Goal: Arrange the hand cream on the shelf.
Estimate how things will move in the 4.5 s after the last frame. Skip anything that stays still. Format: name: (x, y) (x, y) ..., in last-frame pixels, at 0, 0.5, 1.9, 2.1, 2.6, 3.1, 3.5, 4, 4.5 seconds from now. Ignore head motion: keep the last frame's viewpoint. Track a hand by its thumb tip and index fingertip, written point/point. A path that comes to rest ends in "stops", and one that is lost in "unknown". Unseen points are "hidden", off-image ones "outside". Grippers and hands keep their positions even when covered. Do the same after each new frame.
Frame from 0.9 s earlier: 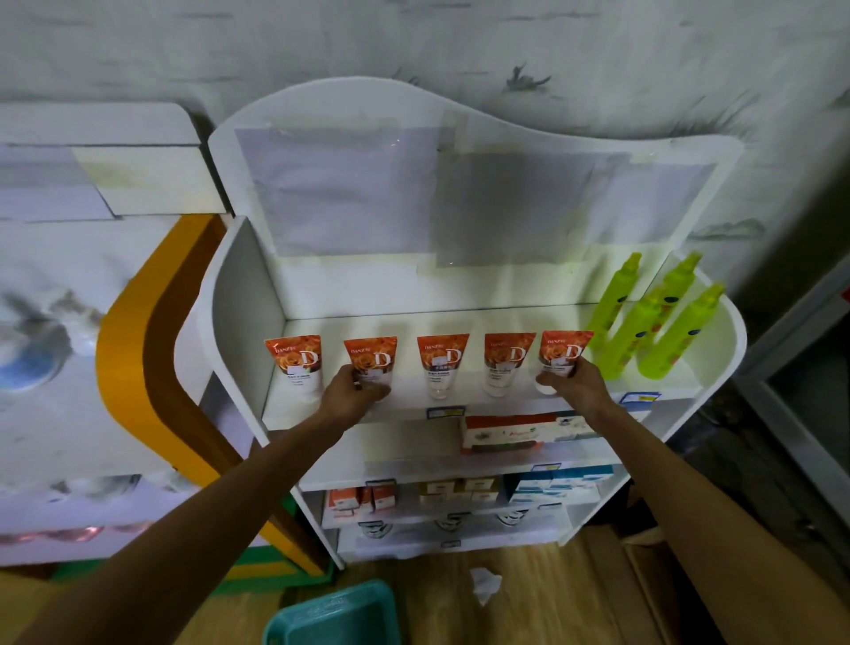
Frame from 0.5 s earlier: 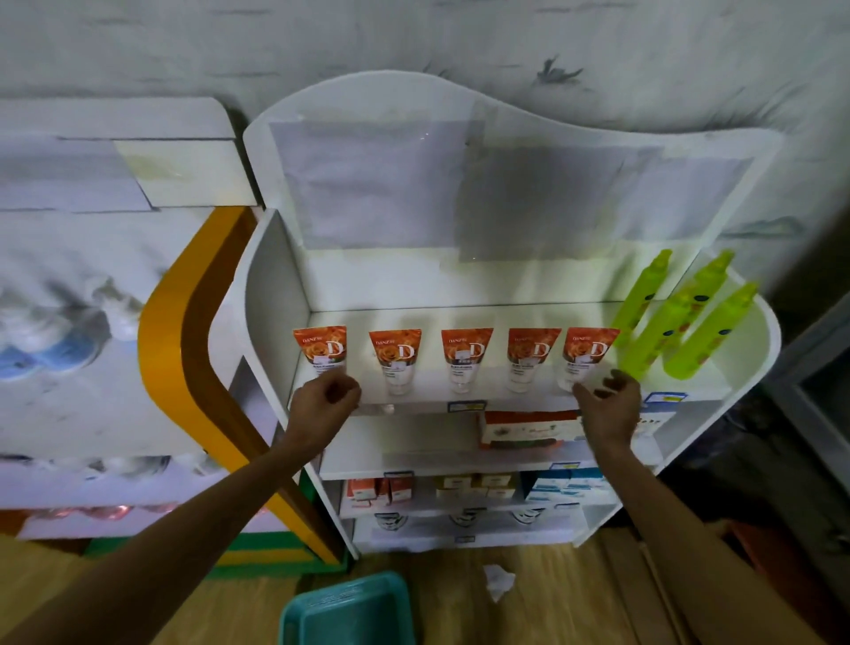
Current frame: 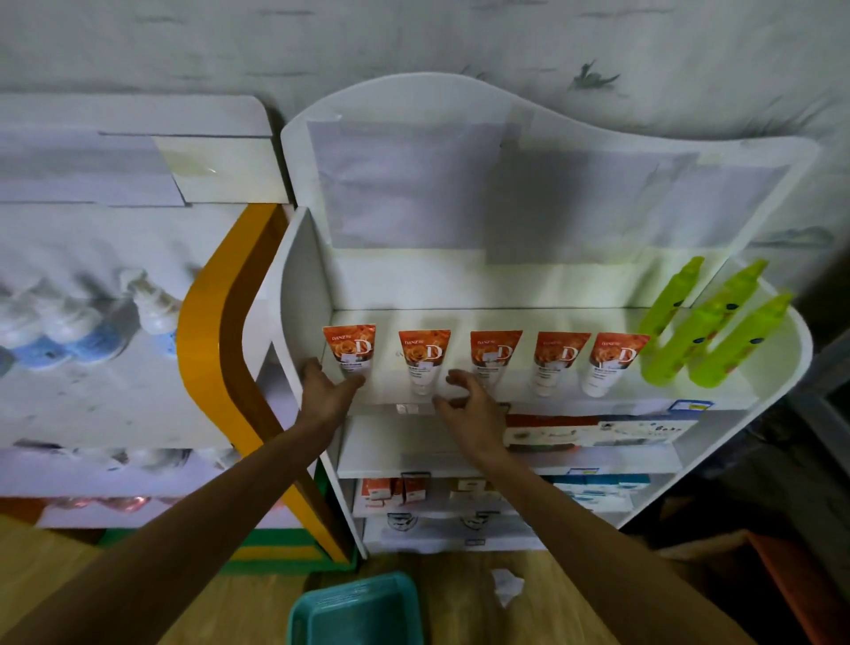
left hand: (363, 375)/(332, 359) (370, 377)/(360, 357) (405, 403)/(395, 394) (428, 385)/(404, 359) (430, 385)/(421, 367) (431, 389)/(413, 373) (431, 384)/(418, 370) (429, 384)/(415, 370) (438, 381)/(417, 361)
right hand: (432, 397)/(446, 376) (405, 383)/(425, 366) (481, 380)/(510, 364) (471, 374)/(497, 359) (472, 379)/(492, 367) (549, 385)/(580, 375) (532, 380)/(556, 369) (538, 392)/(561, 373) (578, 382)/(609, 373)

